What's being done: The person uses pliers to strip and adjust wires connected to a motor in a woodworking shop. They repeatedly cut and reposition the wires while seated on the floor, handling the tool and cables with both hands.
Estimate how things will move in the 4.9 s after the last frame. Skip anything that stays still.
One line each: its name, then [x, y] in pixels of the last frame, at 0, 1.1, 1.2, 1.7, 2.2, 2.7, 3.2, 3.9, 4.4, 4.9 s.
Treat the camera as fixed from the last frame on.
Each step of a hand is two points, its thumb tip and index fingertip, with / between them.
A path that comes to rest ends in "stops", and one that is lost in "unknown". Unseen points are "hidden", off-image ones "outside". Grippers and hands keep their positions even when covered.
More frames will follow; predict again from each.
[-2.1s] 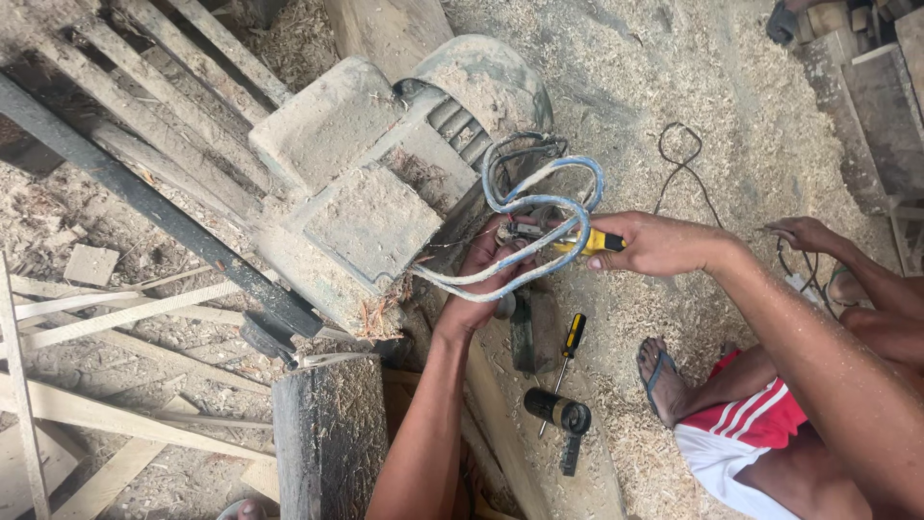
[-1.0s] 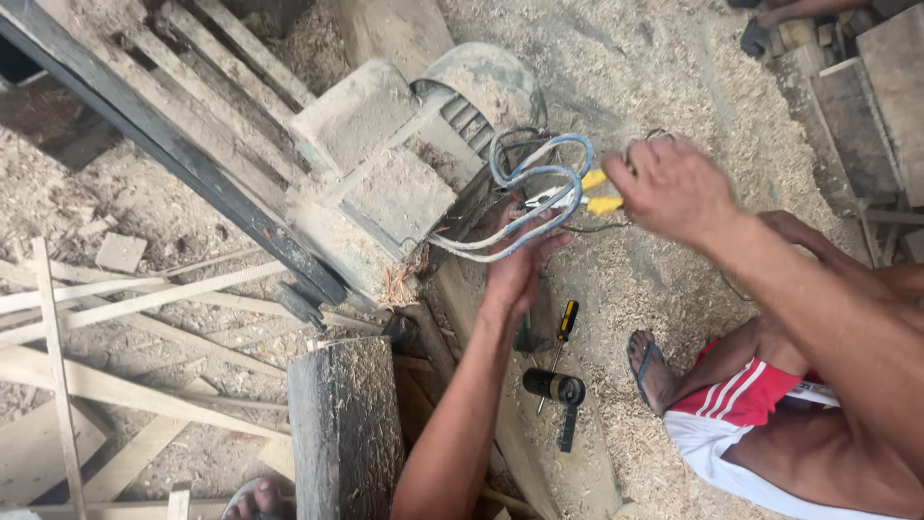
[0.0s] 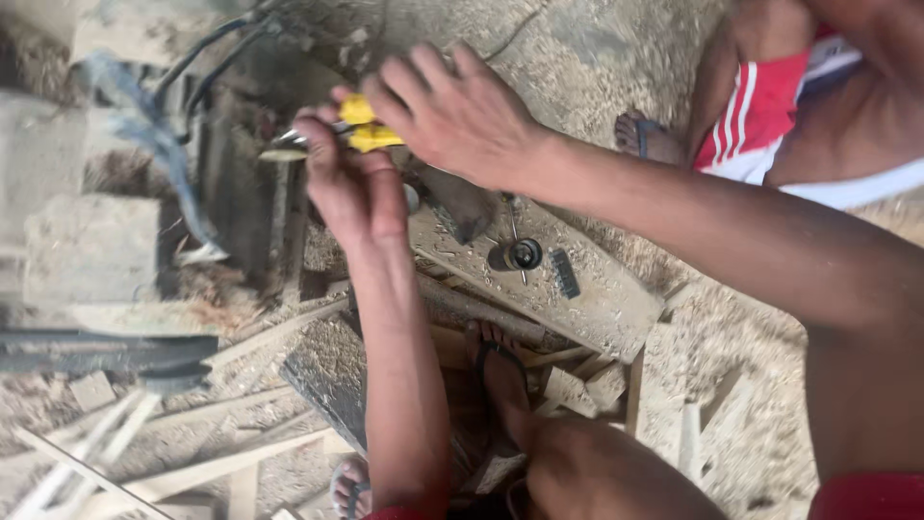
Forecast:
yellow-handled pliers: [358, 126] [482, 156] [566, 177] [615, 313] [588, 325] [587, 320] [583, 324] [582, 320] [583, 316] [587, 323]
black cylindrical capacitor: [515, 256] [515, 256] [521, 264] [519, 277] [519, 275] [515, 275] [514, 278] [511, 278] [508, 276] [502, 277]
left hand: [297, 127]/[301, 108] [521, 284]/[503, 251] [526, 286]/[504, 246] [514, 296]/[511, 251] [512, 297]/[512, 256] [501, 306]/[505, 257] [500, 308]/[501, 260] [499, 307]/[500, 261] [502, 297]/[493, 257] [496, 298]/[490, 260]
right hand: [384, 100]/[361, 55] [540, 199]/[521, 170] [591, 222]/[597, 198] [656, 383]/[643, 345] [633, 388]/[623, 357] [650, 366]/[635, 348] [641, 373]/[630, 357] [645, 380]/[636, 358] [638, 384]/[620, 350] [646, 413]/[616, 371]

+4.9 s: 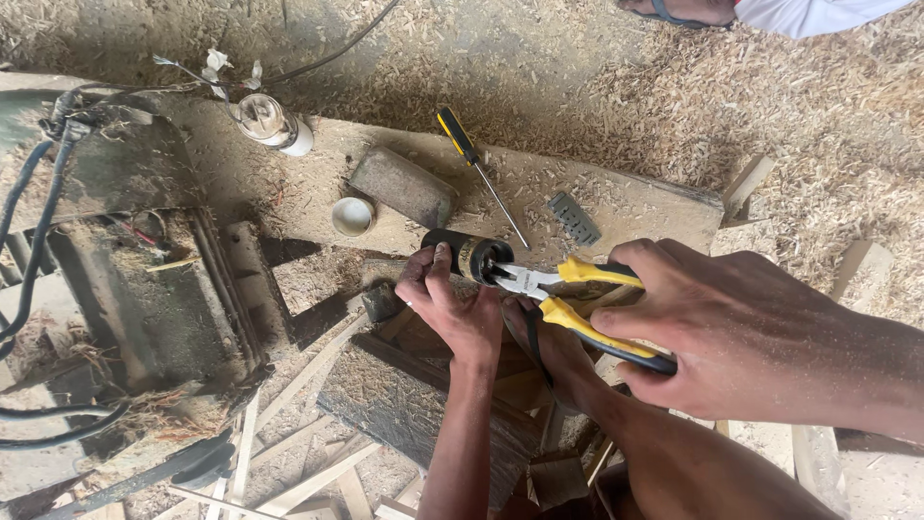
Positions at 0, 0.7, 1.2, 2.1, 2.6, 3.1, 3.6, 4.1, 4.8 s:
yellow-handled pliers: [566, 290] [565, 283] [566, 282] [579, 268] [603, 269] [648, 261] [564, 300] [519, 318] [519, 320]
black cylindrical capacitor: [469, 256] [460, 257] [462, 256] [474, 257] [467, 257] [450, 267] [447, 274] [427, 283] [420, 285]
left hand: [480, 275]/[445, 246] [473, 270]/[434, 251] [471, 283]/[436, 247] [481, 277]/[455, 242] [478, 270]/[437, 241] [473, 276]/[427, 245] [465, 289]/[417, 262] [440, 313]/[402, 276] [439, 303]/[403, 292]
right hand: [655, 389]/[618, 336] [638, 356]/[605, 307] [637, 355]/[617, 306] [655, 320]/[619, 276] [707, 333]/[675, 292] [684, 308]/[681, 302] [628, 373]/[601, 327] [567, 378]/[563, 346] [574, 376]/[561, 354]

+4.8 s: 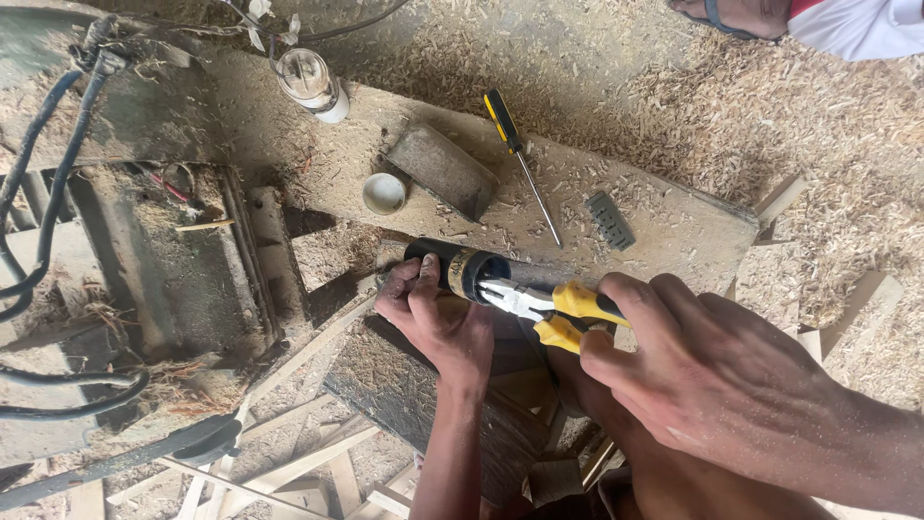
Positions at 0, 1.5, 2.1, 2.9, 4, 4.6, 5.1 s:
yellow-handled pliers: [566, 315] [641, 252] [582, 292] [532, 306] [532, 300] [703, 245] [678, 246]
black cylindrical capacitor: [459, 269] [441, 251] [442, 251] [435, 259] [429, 265] [443, 259] [510, 238]
left hand: [473, 289]/[443, 274] [462, 256]/[414, 234] [459, 264]/[409, 243] [450, 283]/[408, 260] [450, 265]/[401, 263] [472, 264]/[419, 248] [527, 255]/[496, 219]
right hand: [620, 379]/[610, 355] [669, 303]/[670, 289] [624, 369]/[607, 322] [583, 382]/[554, 338] [590, 378]/[573, 335] [721, 309]/[727, 291] [673, 280]/[691, 261]

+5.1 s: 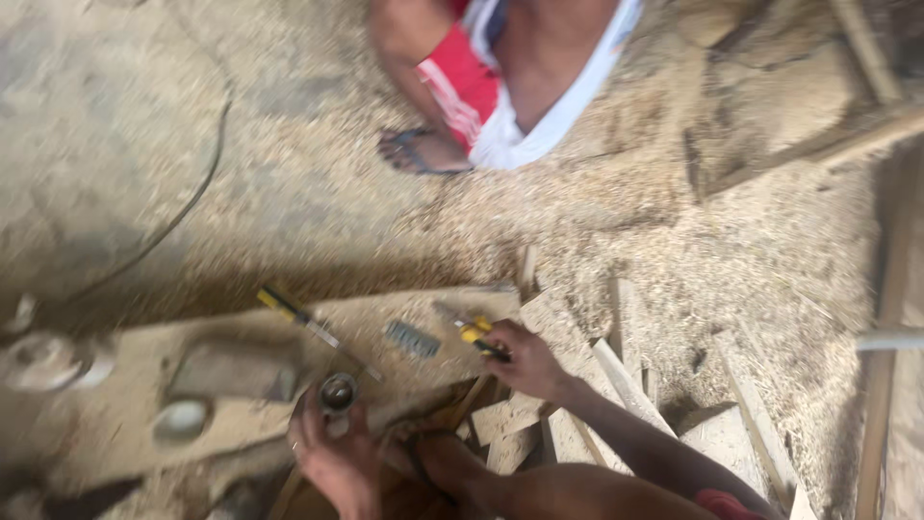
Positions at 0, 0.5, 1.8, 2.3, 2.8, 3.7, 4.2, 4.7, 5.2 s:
yellow-handled pliers: [475, 331] [465, 326] [466, 317] [447, 319] [445, 323] [444, 323] [362, 222] [94, 380] [110, 368]
black cylindrical capacitor: [336, 394] [330, 391] [330, 364] stops
left hand: [361, 401]/[316, 384] [360, 385]/[302, 381] outside outside outside outside outside outside/[12, 442] [17, 467]/[25, 447]
right hand: [486, 358]/[488, 338] [466, 359]/[473, 336] [476, 344]/[477, 317] [438, 339]/[451, 323] [433, 338]/[445, 321] [435, 285]/[441, 272] [384, 258]/[373, 236] [171, 389]/[135, 367] [165, 375]/[158, 359]

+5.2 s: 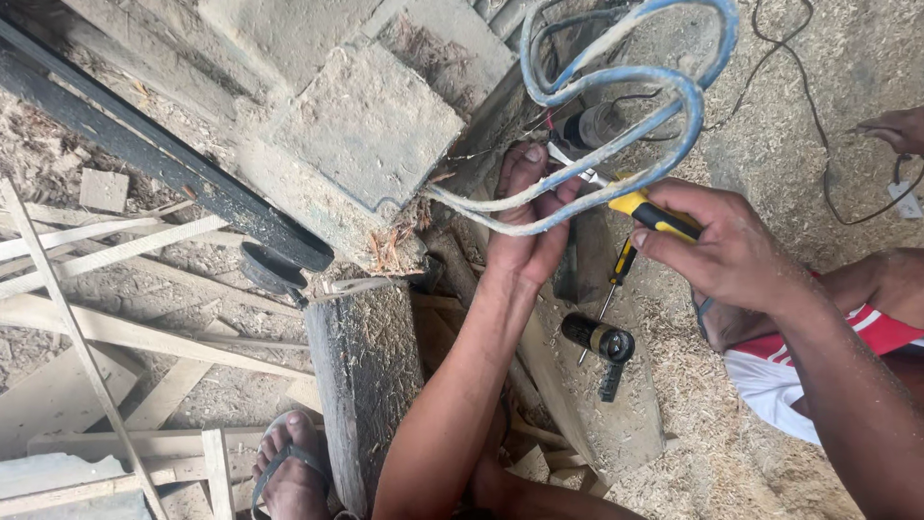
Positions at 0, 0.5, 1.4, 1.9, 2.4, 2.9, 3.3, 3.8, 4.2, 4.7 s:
yellow-handled pliers: [627, 198] [632, 194] [601, 209] [588, 226] [621, 197] [610, 217] [607, 213] [611, 202] [615, 195] [591, 211]
left hand: [532, 157]/[535, 151] [536, 159]/[529, 147] [529, 159]/[534, 147] [540, 152]/[570, 136] [539, 159]/[544, 152] [542, 161]/[537, 149] [548, 160]/[537, 144] [549, 160]/[535, 143] [551, 156]/[562, 134] [538, 141]/[566, 125]
right hand: [638, 243]/[637, 228] [639, 253]/[648, 213] [625, 224]/[601, 229] [619, 236]/[608, 267] [604, 260]/[614, 240] [605, 285]/[617, 255] [591, 283]/[610, 236] [597, 269]/[610, 224] [604, 222]/[628, 211] [612, 236]/[582, 225]

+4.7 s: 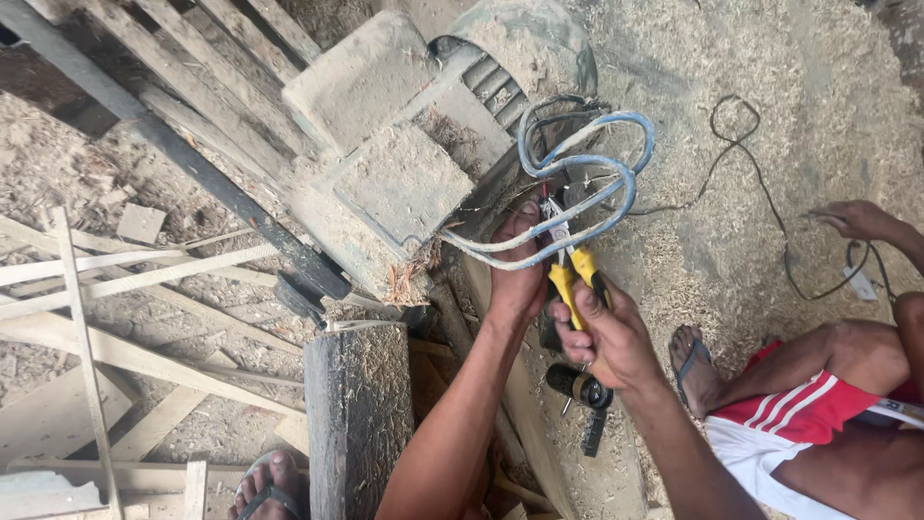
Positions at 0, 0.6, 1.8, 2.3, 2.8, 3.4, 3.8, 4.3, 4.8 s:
yellow-handled pliers: [572, 269] [571, 269] [630, 378] [652, 365] [612, 261] [589, 255] [588, 253] [588, 256] [592, 228]
thin red and black motor lead wires: [544, 195] [544, 186] [549, 209] [556, 214] [523, 210] [526, 212] [530, 210] [534, 199] [534, 194]
left hand: [529, 209]/[552, 197] [534, 198]/[553, 201] [518, 186]/[550, 186] [543, 215]/[554, 193] [513, 227]/[536, 221] [522, 231]/[530, 213] [524, 223]/[532, 220] [523, 208]/[538, 207] [530, 200]/[528, 206]
right hand: [590, 291]/[564, 281] [555, 300]/[558, 297] [598, 413]/[600, 412] [635, 412]/[626, 392] [608, 302]/[608, 289] [585, 285]/[594, 279] [599, 282]/[606, 267] [583, 299]/[585, 281] [600, 259]/[624, 231]

